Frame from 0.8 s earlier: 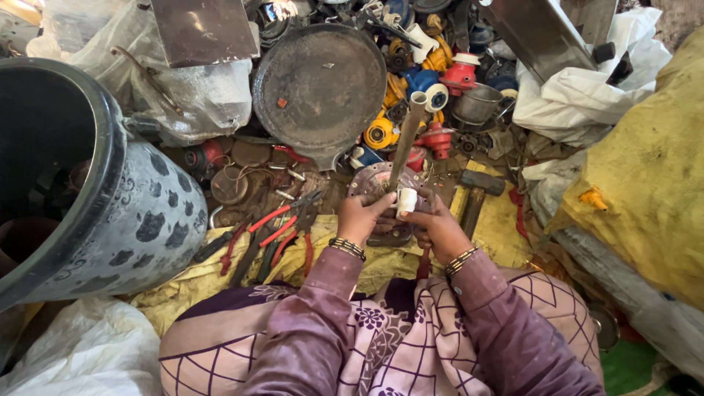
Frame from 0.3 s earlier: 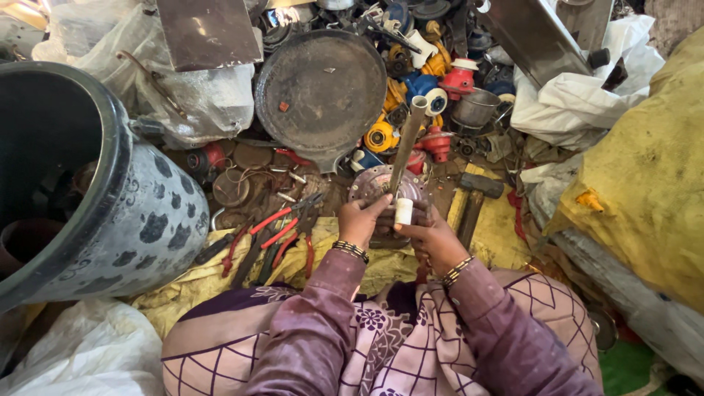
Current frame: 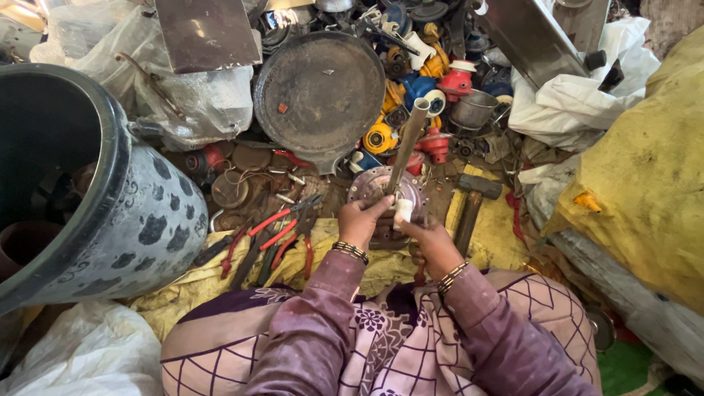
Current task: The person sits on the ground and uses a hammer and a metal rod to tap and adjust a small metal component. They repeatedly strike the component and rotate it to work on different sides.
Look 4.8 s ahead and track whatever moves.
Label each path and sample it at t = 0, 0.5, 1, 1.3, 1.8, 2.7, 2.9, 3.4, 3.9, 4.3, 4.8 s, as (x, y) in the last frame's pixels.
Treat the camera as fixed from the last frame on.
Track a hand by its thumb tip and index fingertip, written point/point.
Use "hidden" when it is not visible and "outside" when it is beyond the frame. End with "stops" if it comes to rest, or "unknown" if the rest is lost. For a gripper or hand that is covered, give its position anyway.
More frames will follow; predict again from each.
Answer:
white plastic cylinder: (403, 212) (402, 218) (405, 218) (408, 218) (433, 204) (421, 188) (423, 188) (417, 187) (384, 171) (372, 164) (378, 192)
small metal bracket component: (384, 204) (383, 202) (382, 201) (381, 199) (381, 199) (374, 198) (372, 200) (362, 204) (398, 224) (410, 218) (441, 214)
red-handled metal tool: (419, 267) (420, 274) (422, 273) (434, 271) (452, 266) (442, 263) (444, 264) (448, 263) (432, 224) hidden hidden
left hand: (388, 198)/(386, 205) (385, 200)/(384, 204) (386, 197)/(383, 201) (387, 198)/(387, 202) (385, 199)/(386, 201) (397, 205)/(367, 199) (383, 207)/(370, 200) (364, 226)/(359, 219) (408, 255)/(409, 240) (369, 207)/(386, 167) (380, 248)/(376, 241)
right hand: (403, 225)/(408, 220) (399, 228)/(402, 234) (405, 226)/(406, 235) (405, 231)/(423, 222) (432, 217)/(449, 210) (426, 205)/(427, 199) (423, 207)/(422, 206) (424, 210)/(424, 206) (421, 160)/(412, 147) (406, 232)/(418, 209) (430, 209)/(435, 197)

